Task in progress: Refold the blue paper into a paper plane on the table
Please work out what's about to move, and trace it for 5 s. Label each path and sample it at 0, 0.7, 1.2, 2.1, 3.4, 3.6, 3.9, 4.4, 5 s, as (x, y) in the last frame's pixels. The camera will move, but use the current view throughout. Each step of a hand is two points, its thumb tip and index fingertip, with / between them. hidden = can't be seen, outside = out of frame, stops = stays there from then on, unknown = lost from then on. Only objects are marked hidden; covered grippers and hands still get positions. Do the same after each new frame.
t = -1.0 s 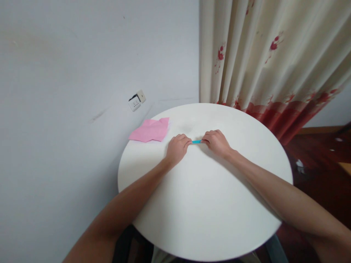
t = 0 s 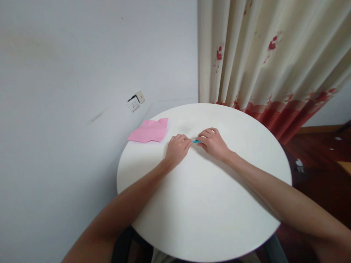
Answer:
blue folded paper: (197, 142) (200, 138) (200, 138) (201, 138) (201, 139) (203, 137) (203, 138) (207, 136) (207, 136)
left hand: (192, 143)/(192, 143) (188, 139)/(188, 140) (187, 138)/(187, 134) (187, 142)/(188, 144) (195, 156)/(193, 143) (195, 156)/(193, 143) (195, 154)/(196, 143) (195, 155)/(195, 143) (183, 156)/(180, 154)
right hand: (198, 143)/(195, 141) (207, 136)/(204, 140) (208, 136)/(205, 140) (212, 131)/(211, 135) (202, 144)/(201, 136) (209, 138)/(210, 131) (206, 137)/(210, 127) (195, 148)/(195, 139) (195, 149)/(195, 139)

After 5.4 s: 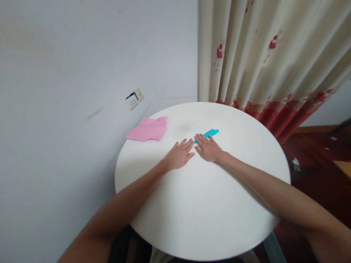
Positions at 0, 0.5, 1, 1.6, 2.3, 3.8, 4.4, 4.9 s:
right hand: (196, 147)/(195, 137) (212, 132)/(215, 126) (194, 147)/(193, 138) (203, 138)/(206, 131) (194, 148)/(193, 139) (202, 138)/(205, 129) (196, 145)/(197, 136) (206, 135)/(210, 127)

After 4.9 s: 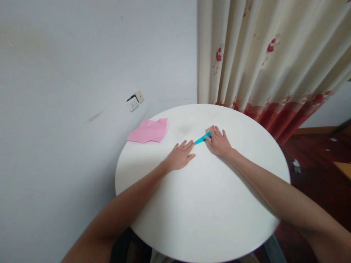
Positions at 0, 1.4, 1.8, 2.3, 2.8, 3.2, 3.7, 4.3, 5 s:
right hand: (206, 137)/(210, 128) (195, 150)/(193, 140) (194, 150)/(193, 140) (199, 145)/(200, 136) (203, 141)/(205, 133) (196, 147)/(195, 138) (199, 145)/(199, 136) (209, 134)/(214, 125) (196, 148)/(194, 139)

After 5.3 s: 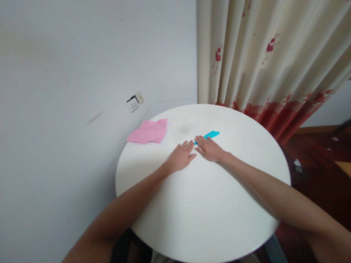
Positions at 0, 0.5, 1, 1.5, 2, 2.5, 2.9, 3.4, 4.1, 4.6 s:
blue folded paper: (207, 136) (203, 139) (208, 136) (201, 140) (203, 138) (207, 136) (200, 140) (203, 139) (206, 137) (206, 137)
left hand: (195, 155)/(195, 144) (195, 155)/(195, 144) (196, 155)/(195, 144) (195, 155)/(195, 144) (195, 155)/(195, 145) (196, 154)/(195, 144) (195, 155)/(194, 144) (195, 155)/(195, 144) (193, 158)/(191, 146) (180, 145)/(180, 143)
right hand: (196, 148)/(195, 139) (204, 141)/(205, 133) (197, 147)/(196, 137) (199, 145)/(201, 136) (212, 133)/(222, 126) (193, 151)/(192, 140) (198, 145)/(198, 136) (205, 137)/(207, 127) (192, 151)/(193, 140) (193, 152)/(193, 140)

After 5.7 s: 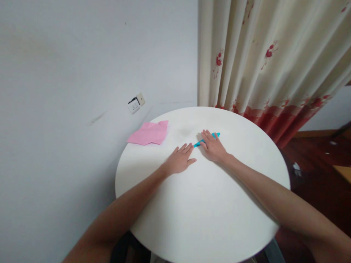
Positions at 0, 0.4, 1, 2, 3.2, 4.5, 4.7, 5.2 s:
left hand: (195, 160)/(194, 147) (195, 158)/(194, 147) (186, 153)/(182, 152) (193, 158)/(193, 146) stops
right hand: (201, 143)/(201, 134) (193, 154)/(192, 143) unknown

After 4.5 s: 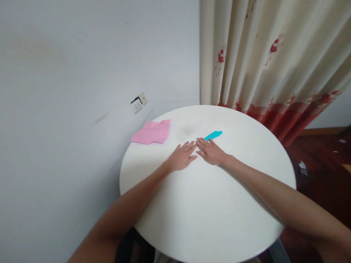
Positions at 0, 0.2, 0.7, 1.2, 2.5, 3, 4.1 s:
right hand: (196, 152)/(195, 142) (197, 150)/(197, 140) (212, 138)/(216, 131) (221, 135)/(218, 136) (213, 143)/(210, 146) (213, 144)/(210, 147) (210, 149)/(211, 149)

